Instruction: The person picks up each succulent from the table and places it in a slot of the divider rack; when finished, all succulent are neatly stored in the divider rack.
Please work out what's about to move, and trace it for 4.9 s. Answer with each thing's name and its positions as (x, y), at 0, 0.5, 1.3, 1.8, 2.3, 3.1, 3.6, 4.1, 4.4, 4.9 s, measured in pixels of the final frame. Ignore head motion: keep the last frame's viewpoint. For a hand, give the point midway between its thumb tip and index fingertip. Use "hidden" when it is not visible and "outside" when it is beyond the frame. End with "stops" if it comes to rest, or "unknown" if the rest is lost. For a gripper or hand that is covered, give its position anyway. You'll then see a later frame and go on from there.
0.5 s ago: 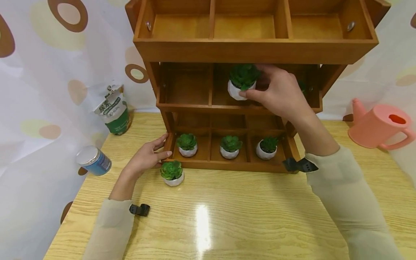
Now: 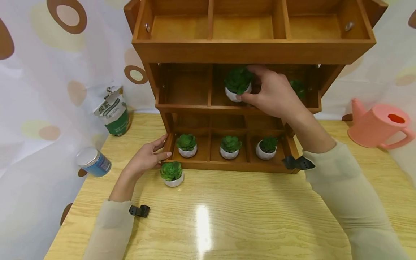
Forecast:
dark green succulent in white pot: (239, 84) (234, 90) (237, 93) stops
right hand: (245, 84) (242, 90) (239, 92) (231, 110) (201, 157) (188, 169) (186, 171) (186, 172) (183, 174) (177, 176)

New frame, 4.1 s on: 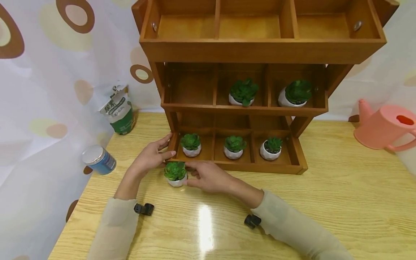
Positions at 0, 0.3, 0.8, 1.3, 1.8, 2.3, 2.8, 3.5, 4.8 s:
light green succulent in white pot: (176, 174) (175, 176) (174, 177) (176, 176) (177, 161) (182, 131) (189, 100) (194, 84) (183, 89)
right hand: (190, 171) (187, 173) (181, 175) (184, 173) (186, 159) (191, 131) (198, 102) (202, 86) (193, 87)

